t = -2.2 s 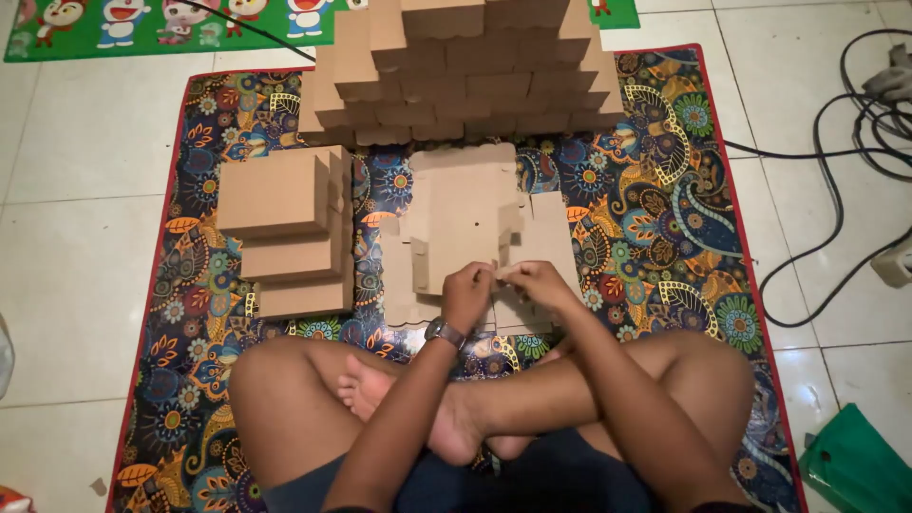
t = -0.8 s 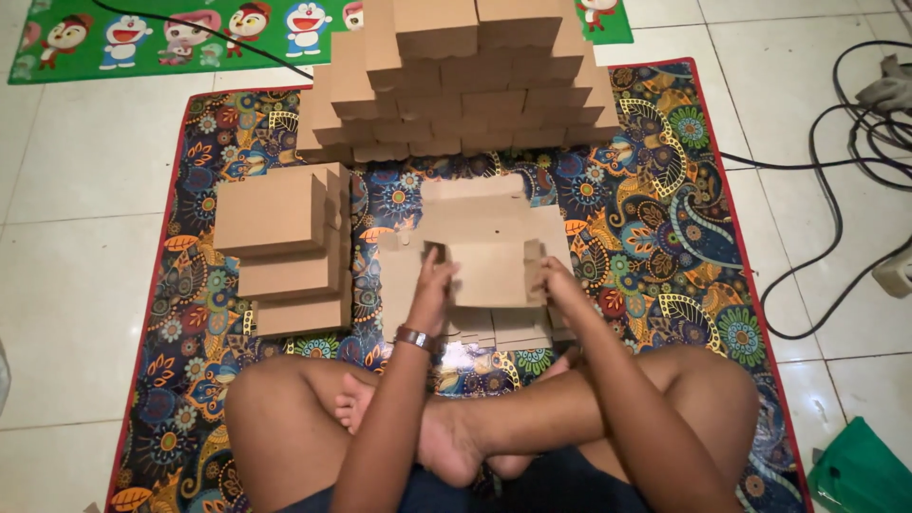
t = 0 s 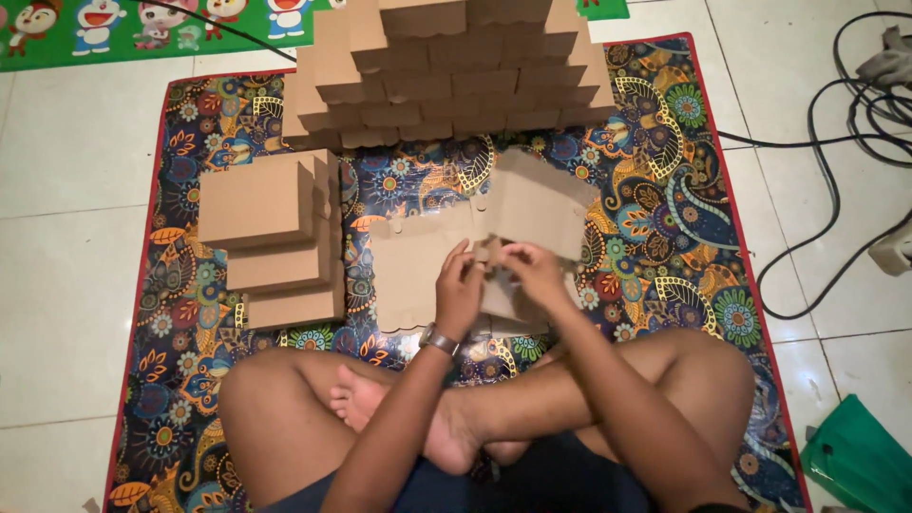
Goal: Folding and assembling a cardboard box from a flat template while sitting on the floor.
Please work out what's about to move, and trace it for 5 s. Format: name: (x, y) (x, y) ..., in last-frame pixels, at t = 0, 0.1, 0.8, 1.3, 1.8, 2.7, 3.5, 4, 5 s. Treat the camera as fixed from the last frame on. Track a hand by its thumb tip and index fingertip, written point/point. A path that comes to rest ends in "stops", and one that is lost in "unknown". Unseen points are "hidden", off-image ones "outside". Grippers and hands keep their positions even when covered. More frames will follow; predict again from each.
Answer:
brown cardboard box with scalloped lid: (527, 242) (526, 246) (515, 251) (516, 253) (512, 253) (472, 234) (444, 241) (451, 251) (457, 257)
left hand: (482, 267)/(483, 260) (476, 268)/(478, 262) (476, 267)/(474, 270) (479, 269)/(476, 270) (497, 265)/(473, 248) (440, 240)/(435, 235) (449, 253)/(442, 236) (482, 266)/(488, 256) (495, 273)/(495, 262)
right hand: (500, 259)/(502, 252) (488, 268)/(490, 261) (492, 272)/(492, 265) (495, 269)/(496, 259) (495, 279)/(492, 274) (522, 239)/(527, 232) (473, 291)/(483, 264) (500, 268)/(496, 273) (497, 268)/(499, 279)

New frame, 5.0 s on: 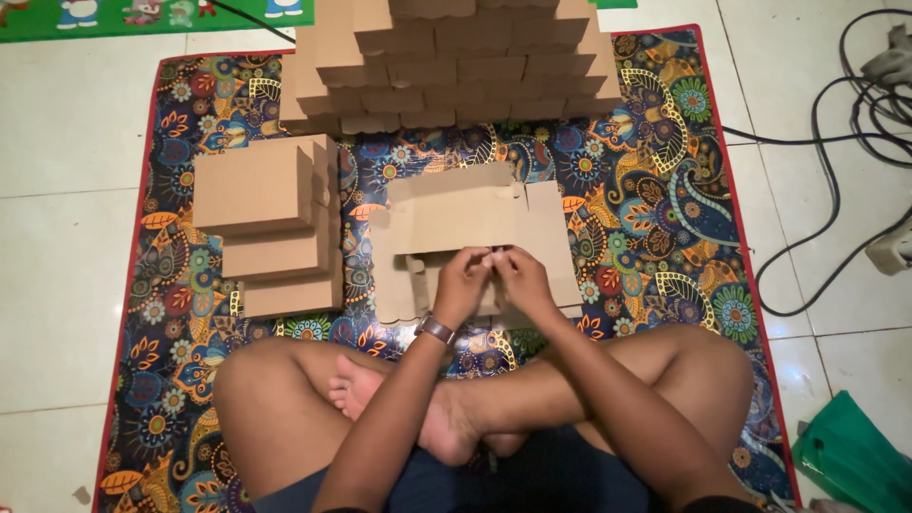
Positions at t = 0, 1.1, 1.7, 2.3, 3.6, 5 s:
brown cardboard box with scalloped lid: (453, 245) (483, 242) (476, 245) (504, 254) (517, 244) (479, 249)
left hand: (491, 262)/(492, 252) (509, 298)/(508, 278) (421, 224)/(383, 221) (469, 248)/(476, 236) (488, 253)/(489, 246) (416, 223)/(402, 205)
right hand: (493, 257)/(495, 269) (492, 261)/(520, 246) (523, 263)/(531, 230) (511, 242)/(506, 247) (502, 254)/(507, 243) (547, 223)/(545, 211)

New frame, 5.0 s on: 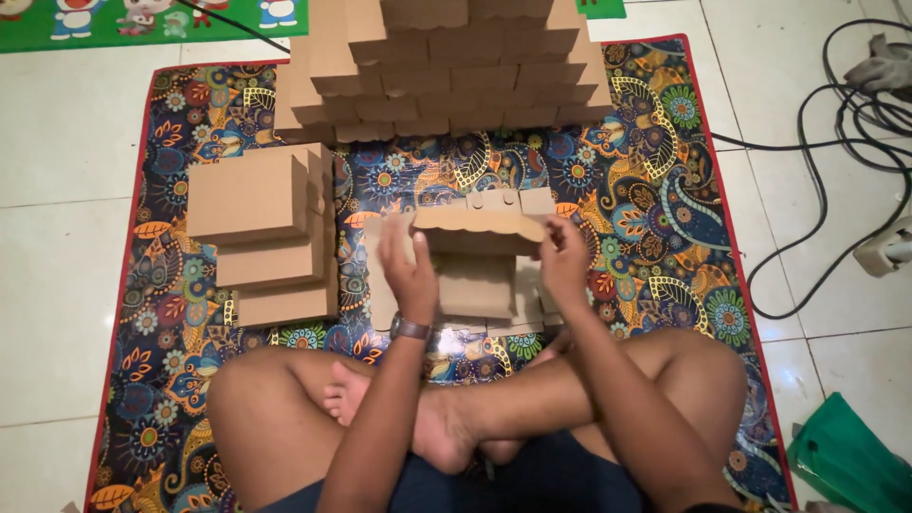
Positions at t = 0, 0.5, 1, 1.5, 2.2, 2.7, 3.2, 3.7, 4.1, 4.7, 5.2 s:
brown cardboard box with scalloped lid: (477, 256) (467, 263) (462, 256) (469, 253) (482, 266) (484, 269) (478, 261) (472, 249) (472, 249) (481, 247) (513, 234)
left hand: (414, 233)/(400, 215) (476, 256)/(466, 255) (485, 259)/(492, 254) (484, 262)/(483, 248) (476, 255)/(474, 254) (438, 242)/(428, 220) (416, 265)/(434, 230) (428, 263)/(436, 252) (432, 262)/(440, 249) (454, 255)/(442, 223) (500, 269)/(514, 249)
right hand: (544, 230)/(542, 218) (507, 252)/(507, 248) (499, 261)/(500, 256) (501, 259)/(497, 255) (505, 271)/(517, 236) (537, 237)/(539, 210) (525, 249)/(514, 219) (520, 263)/(512, 257) (509, 290)/(508, 259) (505, 240)/(516, 242) (578, 202)/(528, 200)

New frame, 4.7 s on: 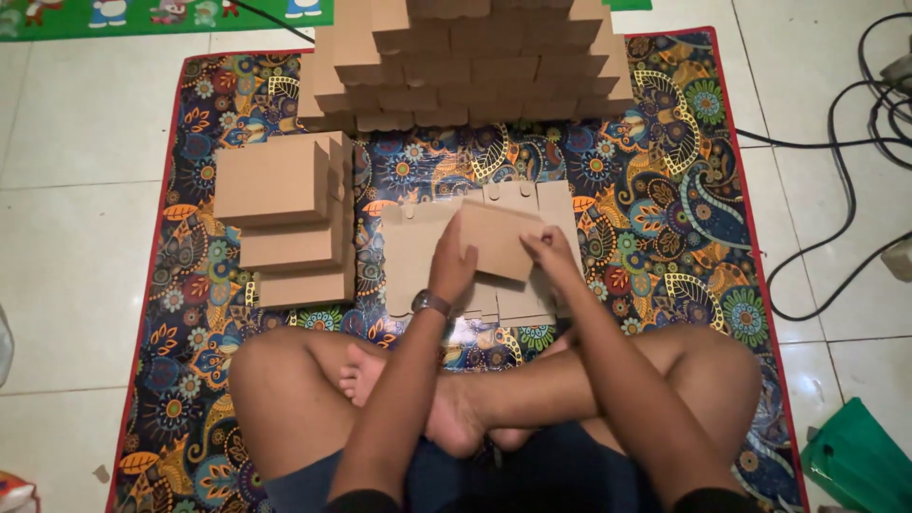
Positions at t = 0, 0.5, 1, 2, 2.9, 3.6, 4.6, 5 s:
brown cardboard box with scalloped lid: (499, 239) (532, 226) (532, 225) hidden hidden hidden hidden hidden
flat die-cut cardboard box template: (470, 285) (470, 285) (470, 285) (470, 285) (470, 285) (478, 245) (478, 246) (470, 227)
left hand: (472, 246)/(460, 214) (517, 261)/(533, 241) (513, 250)/(504, 212) (467, 323)/(480, 270) (456, 302)/(473, 275) (462, 309)/(476, 285) (460, 294)/(456, 267) (459, 268)/(448, 244)
right hand: (523, 233)/(534, 235) (599, 196)/(548, 193) (598, 198)/(571, 176) unknown

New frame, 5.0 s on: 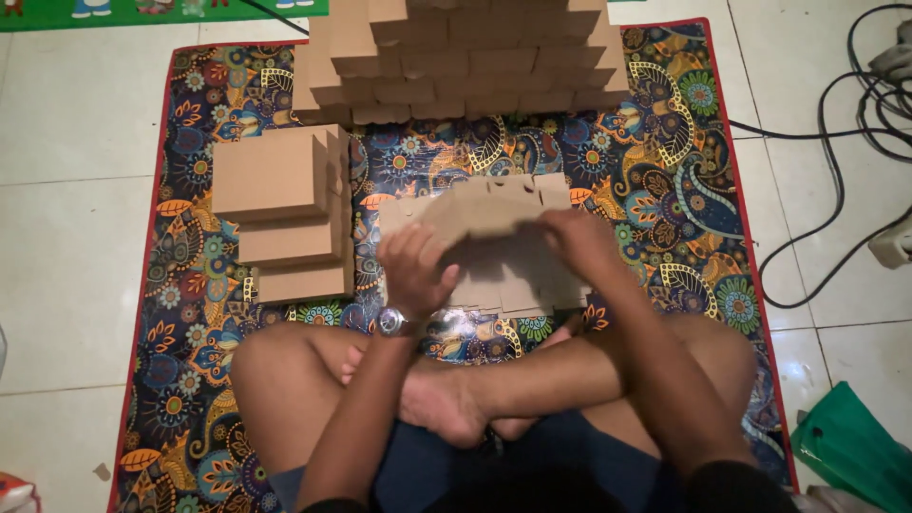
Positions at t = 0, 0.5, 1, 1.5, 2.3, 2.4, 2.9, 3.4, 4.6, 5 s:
flat die-cut cardboard box template: (482, 221) (525, 212) (493, 221) (478, 219) (470, 216) stops
left hand: (461, 260)/(449, 236) (465, 243)/(474, 249) (434, 269)/(433, 251) (451, 257)/(453, 250) (462, 287)/(483, 262) (463, 288)/(483, 262) (464, 287)/(482, 261) (467, 289)/(484, 263) (490, 298)/(490, 266) (491, 298)/(492, 266)
right hand: (548, 237)/(540, 230) (486, 255)/(487, 238) (542, 272)/(560, 255) (524, 270)/(523, 255) (499, 276)/(494, 268) (500, 263)/(497, 260) (504, 239)/(515, 245) (520, 284)/(526, 276) (518, 283)/(516, 272) (514, 282)/(517, 273)

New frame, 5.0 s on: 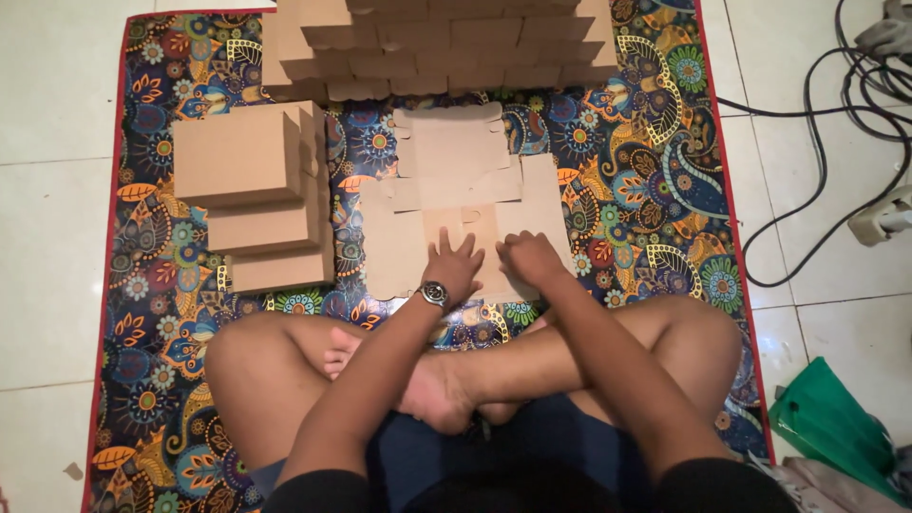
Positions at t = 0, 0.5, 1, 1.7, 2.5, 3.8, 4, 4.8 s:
left hand: (479, 284)/(479, 250) (479, 283)/(479, 250) (480, 283)/(480, 250) (431, 270)/(442, 240) (432, 262)/(440, 241) (435, 301)/(439, 238) (443, 301)/(441, 236) (413, 255)/(428, 225)
right hand: (502, 266)/(505, 257) (505, 279)/(502, 254) (508, 295)/(502, 253) (497, 272)/(494, 242) (458, 270)/(471, 248) (456, 268)/(468, 242) (457, 269)/(460, 240) (456, 267)/(457, 239)

